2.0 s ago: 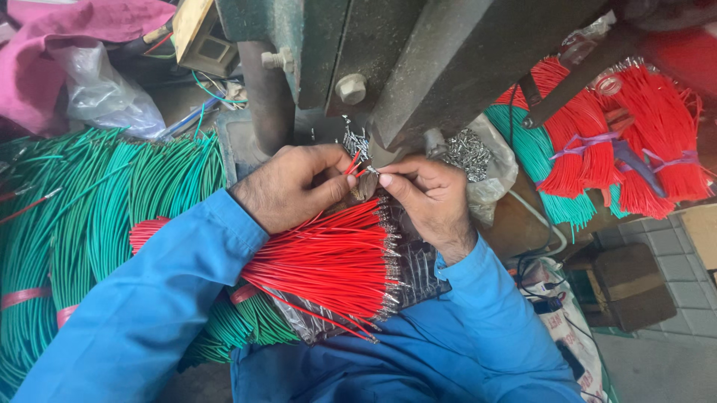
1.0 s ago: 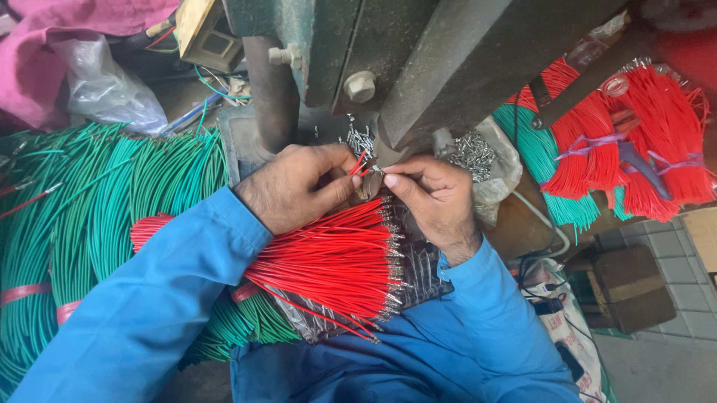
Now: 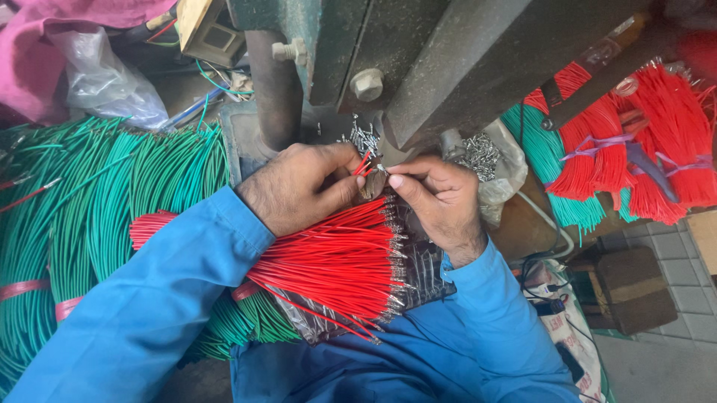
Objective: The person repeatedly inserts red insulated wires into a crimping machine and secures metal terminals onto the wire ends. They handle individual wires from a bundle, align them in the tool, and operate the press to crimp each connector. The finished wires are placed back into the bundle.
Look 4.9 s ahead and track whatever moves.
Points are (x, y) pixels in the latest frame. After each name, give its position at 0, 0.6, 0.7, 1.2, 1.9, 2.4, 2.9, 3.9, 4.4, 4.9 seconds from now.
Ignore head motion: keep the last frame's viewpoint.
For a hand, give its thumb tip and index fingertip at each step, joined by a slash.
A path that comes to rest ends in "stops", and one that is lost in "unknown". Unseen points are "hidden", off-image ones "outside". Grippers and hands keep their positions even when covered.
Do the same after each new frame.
small metal terminal: (381, 168) (381, 167) (381, 166) (384, 166) (386, 165) (387, 168) (387, 167) (393, 167) (396, 165) (393, 161)
right hand: (395, 182)/(393, 169) (395, 179)/(392, 168) (395, 180)/(393, 167) (398, 182)/(396, 167) (401, 181)/(398, 166) (402, 183)/(399, 168) (403, 183)/(399, 167) (410, 184)/(408, 167) (407, 182)/(408, 167) (400, 170)/(396, 160)

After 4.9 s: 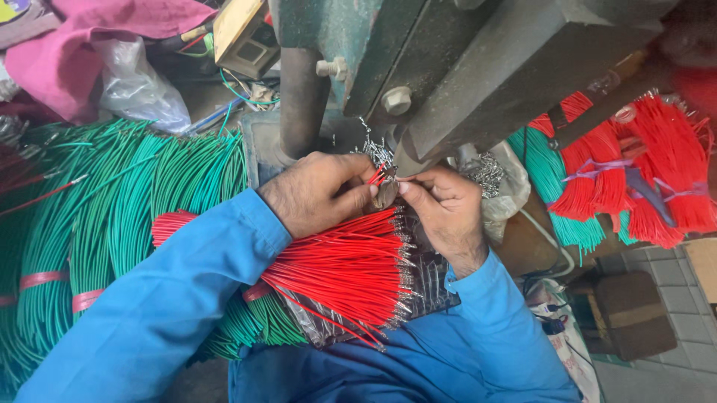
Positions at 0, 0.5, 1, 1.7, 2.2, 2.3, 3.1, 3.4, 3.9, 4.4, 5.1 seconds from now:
bundle of red wires: (332, 264) (329, 263) (328, 264) (325, 261) (326, 261) (325, 262) (321, 263) (311, 260) (311, 260) (317, 262) (321, 265)
small metal terminal: hidden hidden hidden hidden (411, 178) (392, 180) (375, 182) (375, 200) hidden hidden hidden
left hand: (370, 193)/(369, 186) (372, 186)/(368, 185) (368, 186)/(362, 185) (367, 195)/(366, 192) (360, 190)/(363, 185) (359, 189)/(364, 183) (354, 191)/(356, 190) (346, 205)/(347, 195) (338, 191)/(344, 181) (350, 202)/(355, 199) (362, 198)/(361, 198)
right hand: (404, 188)/(401, 178) (401, 183)/(400, 179) (402, 185)/(398, 179) (438, 248)/(434, 235) (426, 188)/(420, 178) (410, 185)/(406, 176) (386, 189)/(383, 181) (418, 240)/(412, 228) (425, 246)/(423, 233) (427, 238)/(427, 231) (407, 275)/(407, 245)

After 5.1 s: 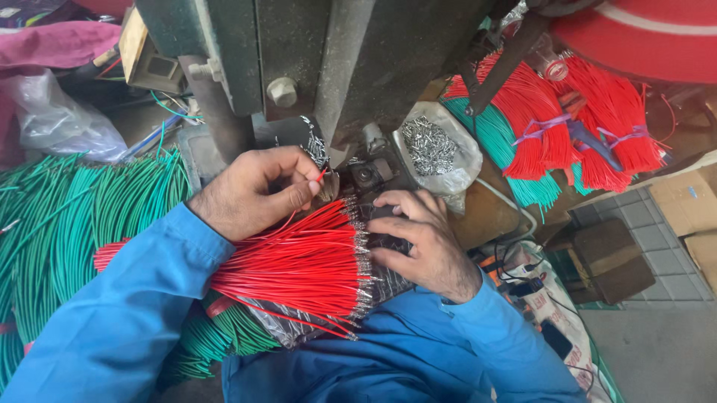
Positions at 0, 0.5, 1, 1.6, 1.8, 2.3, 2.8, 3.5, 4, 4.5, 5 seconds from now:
right hand: (376, 259)/(371, 229) (378, 223)/(379, 215) (399, 210)/(395, 199) (394, 205)/(391, 196) (388, 209)/(384, 198) (386, 211)/(385, 201) (386, 210)/(383, 198) (386, 208)/(384, 198) (387, 205)/(386, 197) (401, 201)/(396, 198) (442, 158)/(438, 149)

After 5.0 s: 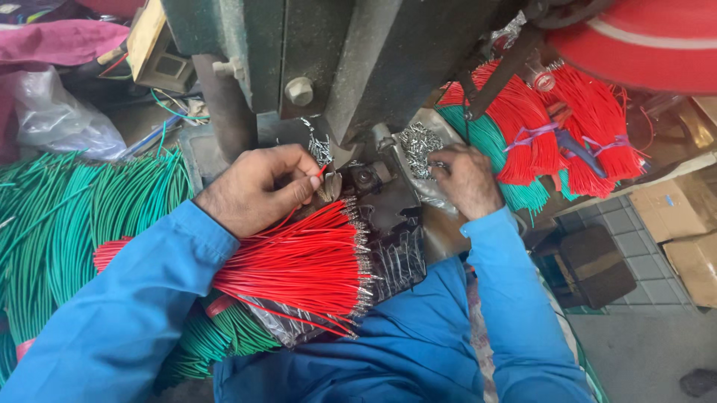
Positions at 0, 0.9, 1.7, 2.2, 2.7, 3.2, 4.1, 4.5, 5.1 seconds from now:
bundle of red wires: (287, 263) (286, 263) (287, 264) (285, 262) (285, 261) (265, 249) outside outside (585, 331)
small metal terminal: hidden (387, 186) (338, 172) (333, 173) hidden hidden hidden hidden hidden
left hand: (316, 184)/(315, 187) (315, 183)/(313, 183) (309, 185)/(310, 185) (307, 184)/(308, 185) (311, 199)/(313, 195) (196, 279)/(205, 213) outside outside (501, 372)/(536, 336)
right hand: (435, 162)/(432, 154) (396, 189)/(392, 177) (347, 175)/(345, 174) (345, 174)/(342, 170) (387, 204)/(383, 195) (405, 192)/(401, 186) (418, 173)/(409, 169) (440, 204)/(435, 195) (535, 313)/(505, 279)

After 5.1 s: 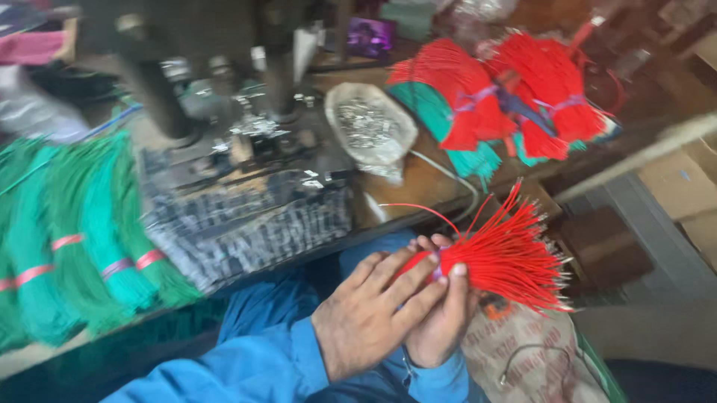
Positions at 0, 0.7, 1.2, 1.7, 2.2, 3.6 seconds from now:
bundle of red wires: (487, 263) (549, 71) (563, 75) stops
left hand: (420, 315)/(444, 273) (313, 321)/(318, 295) (328, 313)/(332, 283) (389, 362)/(435, 359) (379, 329)/(409, 317) (294, 247)/(305, 243)
right hand: (463, 261)/(443, 235) (551, 84)/(575, 58) (518, 203)/(517, 197) (454, 323)/(444, 303) (487, 298)/(485, 290) outside

